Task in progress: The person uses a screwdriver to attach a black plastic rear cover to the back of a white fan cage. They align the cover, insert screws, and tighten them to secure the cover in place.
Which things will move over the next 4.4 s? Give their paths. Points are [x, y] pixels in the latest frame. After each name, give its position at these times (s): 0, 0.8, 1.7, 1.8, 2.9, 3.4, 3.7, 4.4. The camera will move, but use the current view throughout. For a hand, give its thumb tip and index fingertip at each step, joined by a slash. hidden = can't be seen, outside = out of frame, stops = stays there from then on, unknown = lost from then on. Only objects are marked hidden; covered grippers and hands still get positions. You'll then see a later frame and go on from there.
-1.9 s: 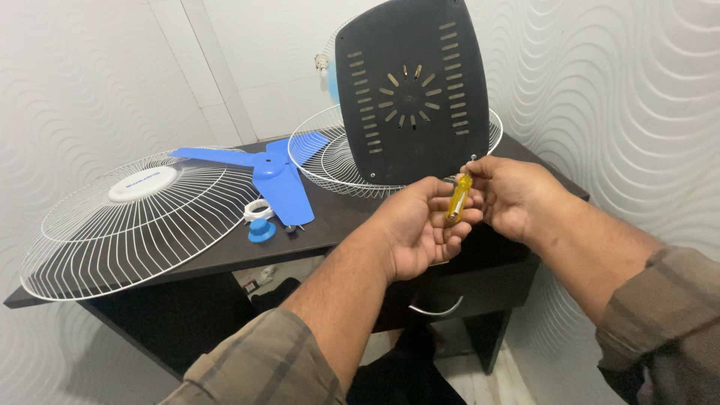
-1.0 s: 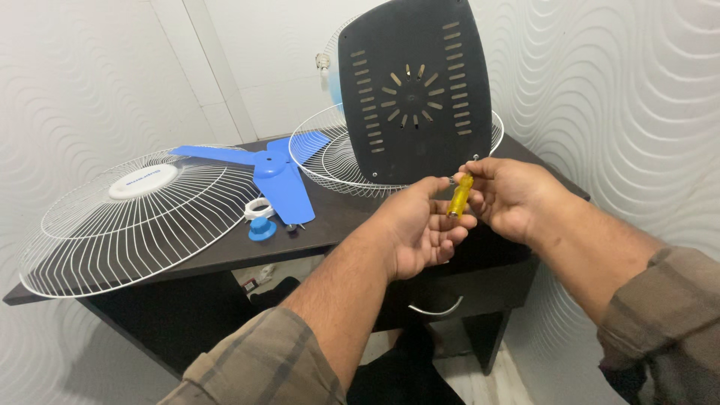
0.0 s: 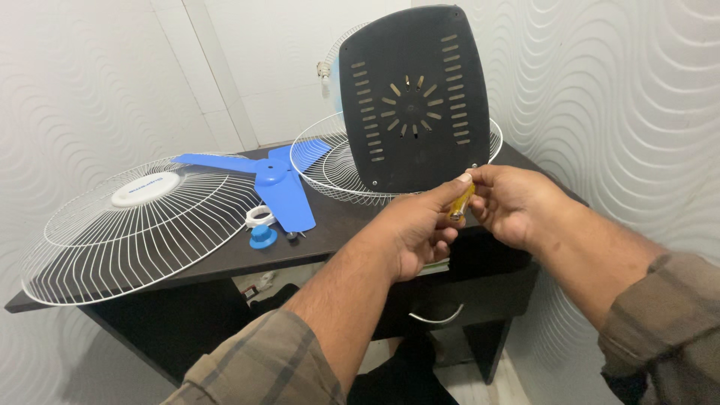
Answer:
yellow-handled screwdriver: [464, 196] [392, 205] [325, 227] [324, 227] hidden [319, 236] stops
fan body with black vented plastic cover: [413, 104] [413, 104] [413, 104] [413, 104] [409, 97] [404, 95] [394, 102] [407, 100]
left hand: [463, 180]/[465, 208] [394, 211]/[395, 220] [331, 234]/[309, 232] [331, 232]/[308, 230] [370, 180]/[339, 156] [388, 190]/[357, 174] [364, 188]/[355, 181] [377, 184]/[354, 157]
right hand: [473, 171]/[465, 180] [451, 181]/[449, 195] [485, 199]/[475, 203] [500, 192]/[489, 194] [459, 151]/[452, 167] [451, 152]/[441, 165] [444, 147]/[450, 160] [455, 123]/[450, 131]

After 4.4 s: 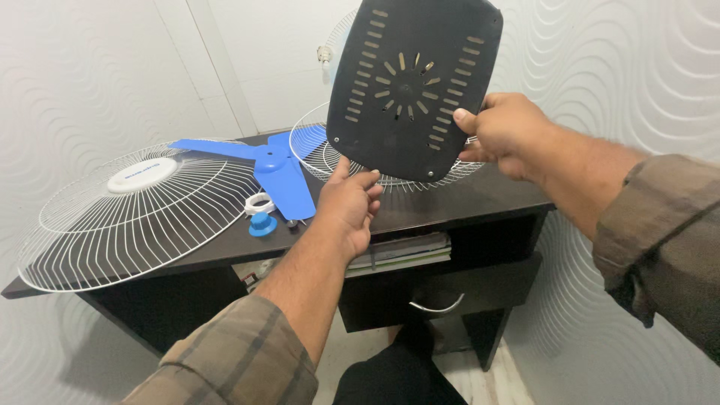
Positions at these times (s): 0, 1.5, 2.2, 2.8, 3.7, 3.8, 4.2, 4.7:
fan body with black vented plastic cover: [409, 87] [401, 92] [411, 83] [411, 85] [393, 86] [394, 85] [405, 93] [414, 102]
left hand: [377, 172]/[354, 145] [349, 171]/[335, 129] [356, 154]/[334, 97] [347, 145]/[338, 117] [346, 163]/[326, 120] [344, 165]/[324, 123] [343, 155]/[327, 108] [344, 161]/[330, 109]
right hand: [457, 112]/[451, 121] [477, 95]/[476, 98] [483, 104]/[485, 104] [470, 132]/[476, 114] [460, 118]/[469, 95] [458, 122]/[458, 98] [462, 153]/[460, 121] [459, 122]/[454, 133]

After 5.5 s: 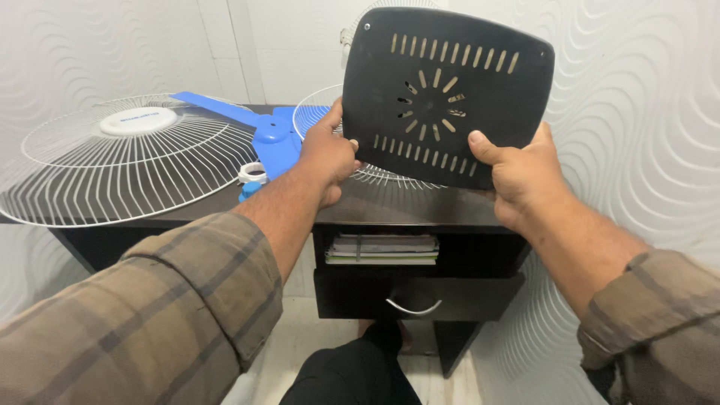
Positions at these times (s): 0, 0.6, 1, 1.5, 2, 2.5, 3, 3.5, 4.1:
fan body with black vented plastic cover: [439, 100] [451, 100] [451, 103] [438, 99] [430, 95] [421, 87] [416, 87] [397, 89] [393, 95]
left hand: [352, 148]/[349, 92] [364, 138]/[354, 92] [382, 158]/[356, 101] [373, 203]/[367, 155] [366, 205]/[372, 159] [366, 204]/[368, 156] [365, 192]/[348, 153] [367, 170]/[342, 142] [365, 172]/[344, 145]
right hand: [471, 135]/[503, 105] [478, 148]/[496, 124] [477, 146]/[498, 117] [468, 148]/[496, 106] [464, 146]/[496, 101] [460, 131]/[479, 86] [457, 128]/[468, 95] [459, 112]/[463, 98] [454, 117]/[460, 104]

